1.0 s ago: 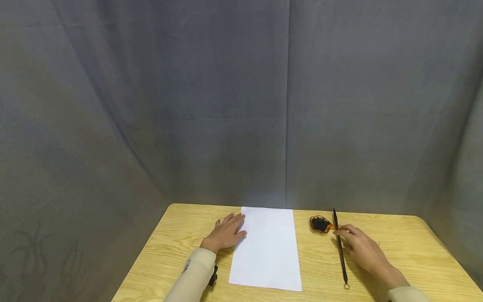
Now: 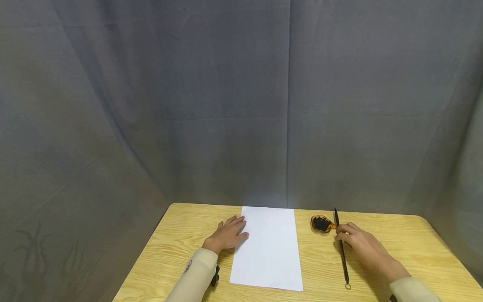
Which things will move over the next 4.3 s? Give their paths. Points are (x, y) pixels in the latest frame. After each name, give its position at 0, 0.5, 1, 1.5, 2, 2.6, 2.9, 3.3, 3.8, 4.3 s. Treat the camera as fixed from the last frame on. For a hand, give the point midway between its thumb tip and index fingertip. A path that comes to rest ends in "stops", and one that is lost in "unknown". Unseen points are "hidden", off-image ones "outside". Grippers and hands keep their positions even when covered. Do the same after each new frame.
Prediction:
dark calligraphy brush: (341, 247) (340, 246) (338, 244) (336, 239) (335, 229) (337, 219) (343, 214) (345, 206) stops
right hand: (334, 236) (332, 239) (330, 239) (332, 234) (330, 222) (332, 214) (333, 211) (336, 206) stops

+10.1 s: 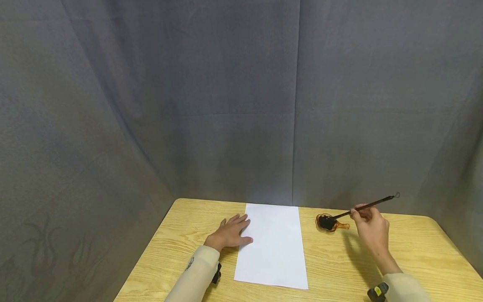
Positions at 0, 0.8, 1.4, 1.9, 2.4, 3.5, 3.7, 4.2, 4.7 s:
dark calligraphy brush: (362, 207) (362, 211) (365, 210) (371, 213) (375, 215) (379, 214) (377, 213) (373, 215) (375, 216)
right hand: (348, 205) (348, 209) (351, 207) (359, 209) (362, 212) (367, 209) (364, 208) stops

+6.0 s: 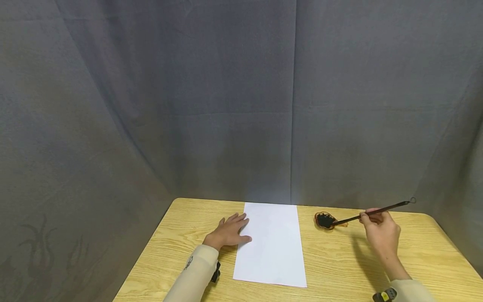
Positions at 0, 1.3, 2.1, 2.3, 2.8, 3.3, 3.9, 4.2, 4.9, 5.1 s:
dark calligraphy brush: (370, 213) (374, 209) (372, 206) (370, 206) (368, 204) (365, 201) (363, 199) (359, 198) (350, 195) (347, 195)
right hand: (357, 209) (363, 205) (360, 203) (358, 202) (356, 200) (353, 199) (351, 196) (347, 195) (339, 192) (336, 192)

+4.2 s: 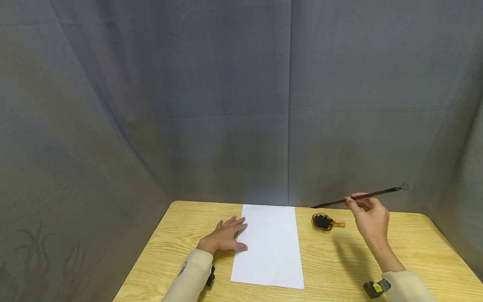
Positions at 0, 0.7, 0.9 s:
dark calligraphy brush: (355, 198) (347, 195) (343, 195)
right hand: (344, 196) (335, 193) (332, 192)

